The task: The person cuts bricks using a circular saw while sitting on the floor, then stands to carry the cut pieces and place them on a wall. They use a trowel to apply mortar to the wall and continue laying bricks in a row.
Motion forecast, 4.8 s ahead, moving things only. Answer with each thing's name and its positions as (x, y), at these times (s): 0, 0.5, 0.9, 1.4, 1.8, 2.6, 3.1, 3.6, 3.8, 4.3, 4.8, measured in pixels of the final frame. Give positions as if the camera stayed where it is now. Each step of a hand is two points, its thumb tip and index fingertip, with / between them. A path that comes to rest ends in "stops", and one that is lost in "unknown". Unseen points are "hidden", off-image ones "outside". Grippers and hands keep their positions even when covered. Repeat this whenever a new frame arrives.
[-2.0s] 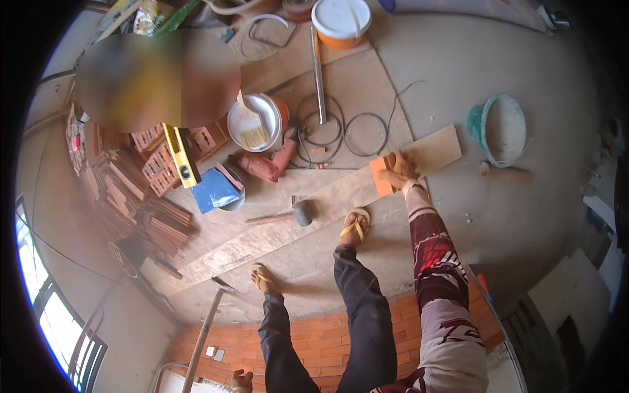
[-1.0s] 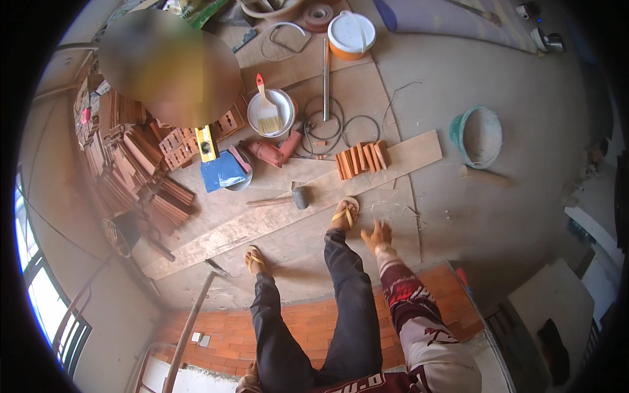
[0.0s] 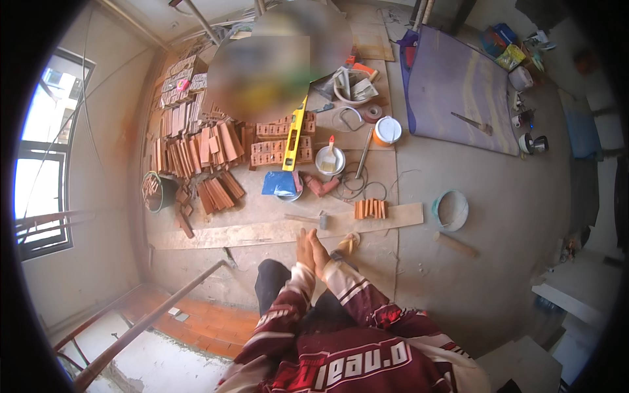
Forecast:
left hand: (320, 241)/(309, 230) (247, 277)/(244, 265) (239, 298)/(237, 293) (201, 285)/(204, 286) (226, 299)/(232, 302) (231, 316)/(231, 317) (215, 311)/(219, 310) (248, 335)/(250, 336) (231, 327)/(231, 326) (223, 320)/(226, 320) (193, 318)/(197, 319)
right hand: (318, 234)/(303, 231) (352, 288)/(365, 286) (304, 295)/(317, 288) (310, 295)/(323, 289) (299, 287)/(312, 295) (325, 308)/(340, 311) (312, 239)/(320, 231) (334, 247)/(343, 241) (320, 241)/(327, 233) (294, 240)/(304, 233) (268, 250)/(283, 248)

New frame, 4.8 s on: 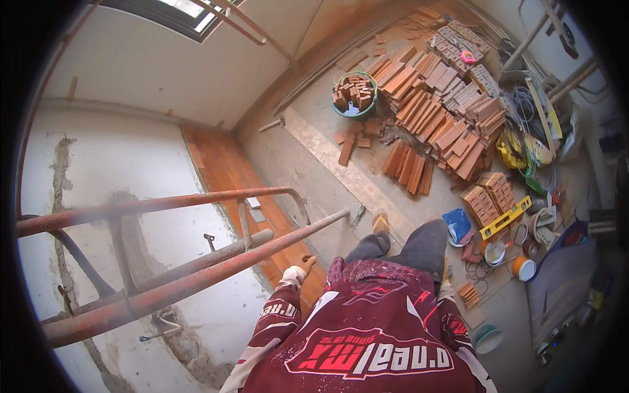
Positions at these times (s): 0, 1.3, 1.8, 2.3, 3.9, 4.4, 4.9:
left hand: (315, 259)/(312, 258) (367, 261)/(368, 269) (371, 259)/(368, 268) (395, 298)/(393, 298) (384, 289)/(378, 282) (364, 289)/(357, 287) (343, 293)/(340, 292)
right hand: (434, 279)/(437, 284) (485, 211)/(488, 212) (468, 199)/(469, 199) (480, 219)/(482, 223) (480, 228)/(479, 229) (478, 269)/(479, 270) (447, 312)/(450, 308)

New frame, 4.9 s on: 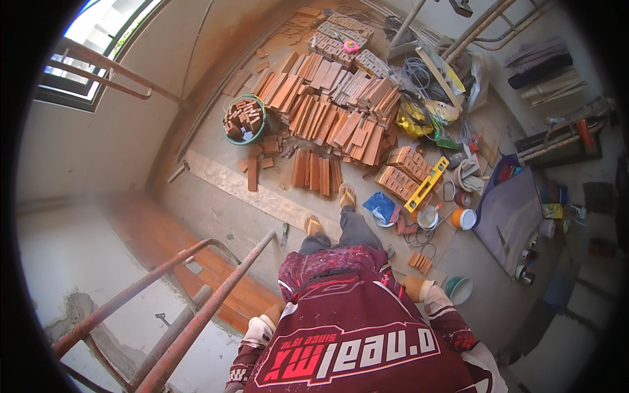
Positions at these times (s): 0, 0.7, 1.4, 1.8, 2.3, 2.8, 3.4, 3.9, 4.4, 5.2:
left hand: (294, 316)/(293, 315) (272, 335)/(271, 335) (305, 292)/(301, 283) (351, 288)/(343, 276) (375, 303)/(383, 298) outside outside outside outside (347, 332)/(331, 330)
right hand: (396, 296)/(398, 291) (386, 316)/(388, 313) (401, 242)/(404, 240) (387, 186)/(387, 181) (307, 169)/(303, 164) (345, 220)/(342, 216) (342, 269)/(335, 263) (321, 238)/(314, 232) (327, 236)/(323, 230) (339, 216)/(338, 210)

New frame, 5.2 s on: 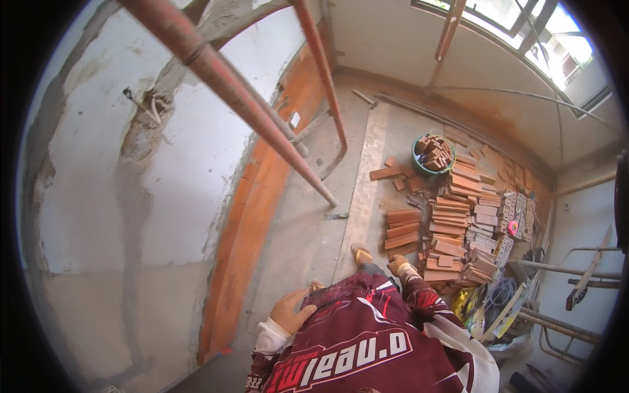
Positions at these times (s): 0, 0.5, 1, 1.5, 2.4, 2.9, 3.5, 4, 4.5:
left hand: (314, 308)/(305, 291) (313, 273)/(309, 274) (300, 230)/(298, 237) (320, 220)/(320, 228) (323, 108)/(320, 112) (288, 92)/(282, 97) stops
right hand: (388, 265)/(390, 262) (432, 255)/(433, 255) (407, 226)/(408, 227) (384, 126)/(385, 127) (307, 66)/(307, 68) (305, 57)/(301, 55) stops

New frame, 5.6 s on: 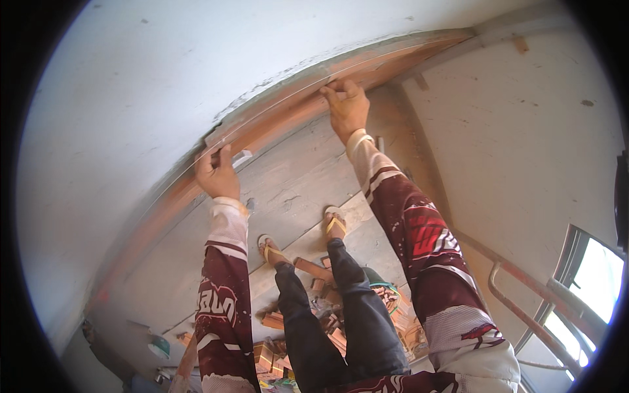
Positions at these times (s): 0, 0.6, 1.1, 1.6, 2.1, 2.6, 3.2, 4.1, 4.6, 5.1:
left hand: (226, 148)/(221, 146) (226, 148)/(220, 149) (226, 146)/(220, 148) (273, 263)/(257, 252) (306, 342)/(294, 338) (330, 352)/(327, 352) (291, 345)/(294, 341) (287, 363)/(291, 358) (299, 377)/(302, 373) (280, 384)/(284, 382)
right hand: (324, 88)/(332, 88) (322, 88)/(330, 88) (321, 89)/(329, 88) (342, 279)/(349, 267) (365, 265)/(363, 270) (353, 237)/(356, 221) (277, 254)/(275, 237) (269, 330)/(257, 296) (252, 332)/(261, 303) (249, 335)/(264, 321)

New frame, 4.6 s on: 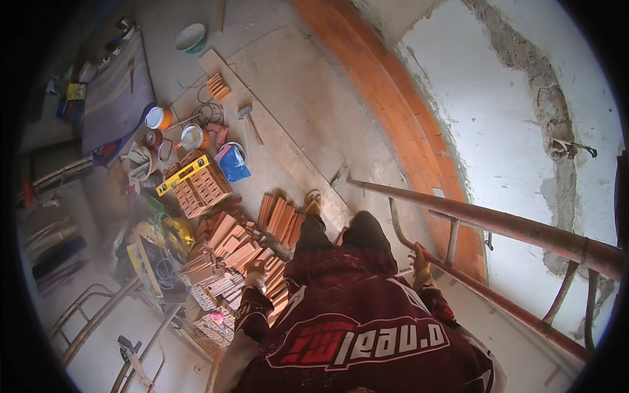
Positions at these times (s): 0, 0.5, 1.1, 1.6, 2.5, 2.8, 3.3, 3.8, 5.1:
small trowel with green handle: (338, 176) (338, 176) (338, 176) (338, 176) (338, 176) (338, 176) (338, 176) (338, 176) (342, 18)
left hand: (263, 259)/(262, 259) (248, 239)/(247, 241) (217, 111)/(217, 112) (210, 114)/(211, 120) (189, 34)/(188, 34) (204, 4)/(204, 4) outside (240, 36)/(240, 33) (204, 23)/(218, 23)
right hand: (415, 244)/(416, 243) (400, 237)/(397, 243) (351, 96)/(352, 109) (340, 53)/(348, 58) (317, 3)/(323, 9) (281, 34)/(286, 44) (268, 88)/(268, 99) (325, 162)/(331, 170) (329, 27)/(337, 32)

